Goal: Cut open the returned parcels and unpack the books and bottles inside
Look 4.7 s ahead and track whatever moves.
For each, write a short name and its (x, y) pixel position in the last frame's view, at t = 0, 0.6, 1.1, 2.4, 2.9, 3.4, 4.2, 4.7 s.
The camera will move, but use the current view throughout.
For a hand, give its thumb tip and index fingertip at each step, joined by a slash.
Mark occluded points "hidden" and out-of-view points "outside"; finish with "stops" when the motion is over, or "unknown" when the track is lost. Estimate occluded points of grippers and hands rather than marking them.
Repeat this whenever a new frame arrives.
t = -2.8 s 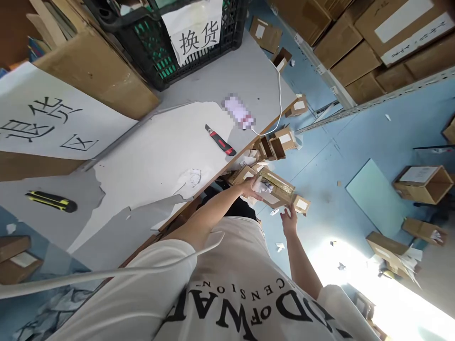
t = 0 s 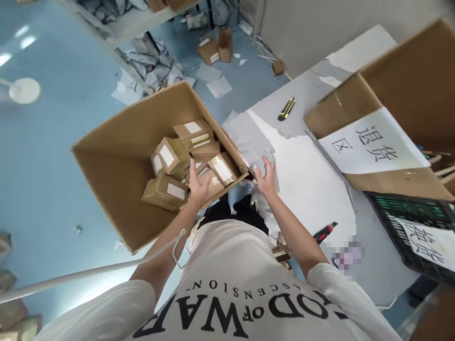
taped cardboard parcel with white labels: (211, 183) (211, 183) (207, 187) (192, 167) (236, 165) (319, 185) (322, 188) (313, 186)
right hand: (256, 170)/(262, 157) (209, 165)/(213, 155) (212, 180)/(212, 178) (216, 171)/(215, 152) (276, 197)/(281, 169) (368, 227)/(364, 207) (353, 233)/(340, 214) (311, 214)/(310, 210)

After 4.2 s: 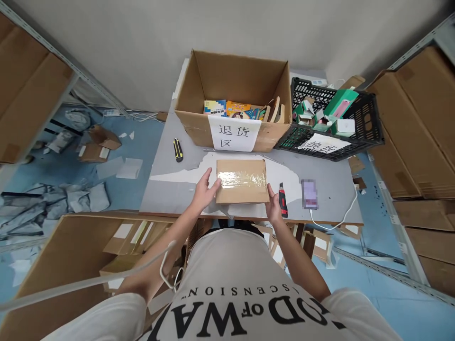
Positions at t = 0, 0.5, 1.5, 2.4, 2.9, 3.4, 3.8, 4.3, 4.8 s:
left hand: (218, 181)/(211, 169) (220, 184)/(210, 168) (214, 187)/(217, 186) (216, 194)/(216, 193) (216, 184)/(214, 193) unknown
right hand: (275, 193)/(266, 185) (257, 200)/(255, 197) (264, 194)/(271, 189) (262, 197)/(264, 192) (262, 185)/(263, 190) (260, 208)/(262, 197) (259, 200)/(261, 195) (266, 185)/(269, 194) (267, 185)/(265, 191)

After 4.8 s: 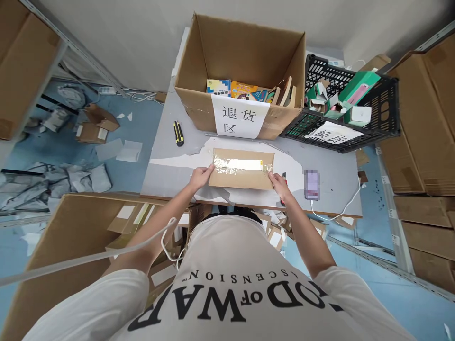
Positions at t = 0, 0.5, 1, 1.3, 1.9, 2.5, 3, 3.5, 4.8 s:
red and black utility knife: (284, 187) (284, 187) (284, 187) (284, 187) (284, 187) (284, 187) (284, 187) (290, 188) (274, 155)
left hand: (214, 167)/(212, 177) (218, 188)/(217, 184) (217, 169)/(214, 178) (218, 166)/(215, 176) (220, 191)/(218, 185) (219, 170)/(215, 179) (218, 166)/(215, 176) (230, 181)/(229, 170) (231, 193)/(234, 179)
right hand: (271, 173)/(269, 180) (260, 189)/(261, 183) (269, 174)/(268, 181) (267, 169)/(266, 177) (260, 192)/(261, 182) (272, 172)/(270, 177) (265, 170)/(267, 178) (285, 177)/(284, 176) (273, 169)/(271, 151)

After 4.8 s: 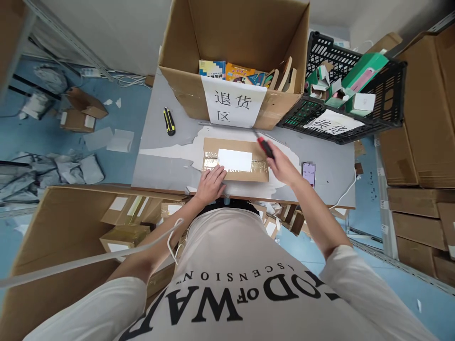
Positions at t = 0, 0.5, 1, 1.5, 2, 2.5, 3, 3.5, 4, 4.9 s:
red and black utility knife: (264, 146) (220, 158) (249, 159) (285, 164) (287, 170) (281, 172) (283, 176) (284, 196) (276, 184) (272, 143)
left hand: (224, 185)/(227, 171) (223, 184)/(227, 172) (221, 182)/(228, 172) (222, 181)/(228, 171) (233, 184)/(229, 159) (235, 184)/(234, 150) (233, 182)/(233, 149) (234, 182)/(233, 149) (213, 146)/(212, 134) (209, 184)/(205, 183)
right hand: (268, 161)/(266, 142) (233, 162)/(214, 157) (260, 164)/(242, 161) (295, 171)/(279, 163) (289, 174)/(289, 162) (281, 176)/(279, 165) (284, 183)/(280, 171) (286, 201)/(281, 189) (277, 186)/(274, 184) (272, 140)/(272, 145)

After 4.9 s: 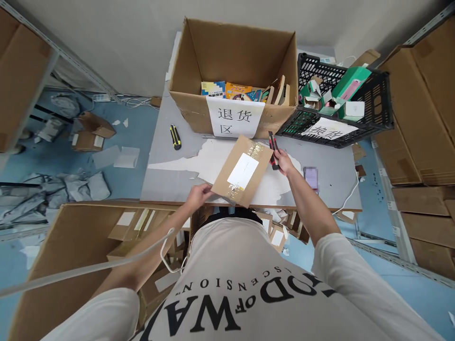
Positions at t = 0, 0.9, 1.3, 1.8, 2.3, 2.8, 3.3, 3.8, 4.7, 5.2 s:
red and black utility knife: (274, 151) (276, 181) (266, 201) (279, 165) (269, 152) (277, 179) (279, 182) (286, 198) (280, 192) (277, 189)
left hand: (216, 193)/(213, 192) (209, 159)/(212, 159) (231, 145)/(231, 147) unknown
right hand: (273, 148)/(273, 153) (278, 181)/(276, 181) (267, 201)/(263, 196) (279, 166)/(277, 170) (269, 151)/(270, 155) (278, 183)/(279, 173) (281, 185)/(279, 175) (285, 200)/(278, 189) unknown

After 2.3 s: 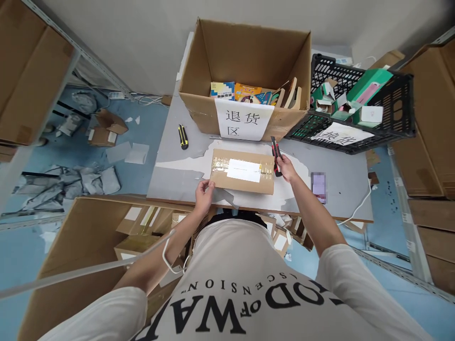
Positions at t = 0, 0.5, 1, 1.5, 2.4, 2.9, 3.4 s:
red and black utility knife: (277, 156) (283, 184) (285, 187) (291, 205) (286, 198) (283, 195) (281, 199)
left hand: (213, 182)/(210, 181) (242, 193)/(238, 160) (243, 192)/(238, 160) (242, 193)/(238, 161) (242, 194)/(241, 169) (237, 198)/(240, 182) (236, 200)/(240, 182)
right hand: (276, 155)/(277, 158) (284, 189)/(285, 178) (287, 191)/(285, 180) (290, 207)/(284, 195) unknown

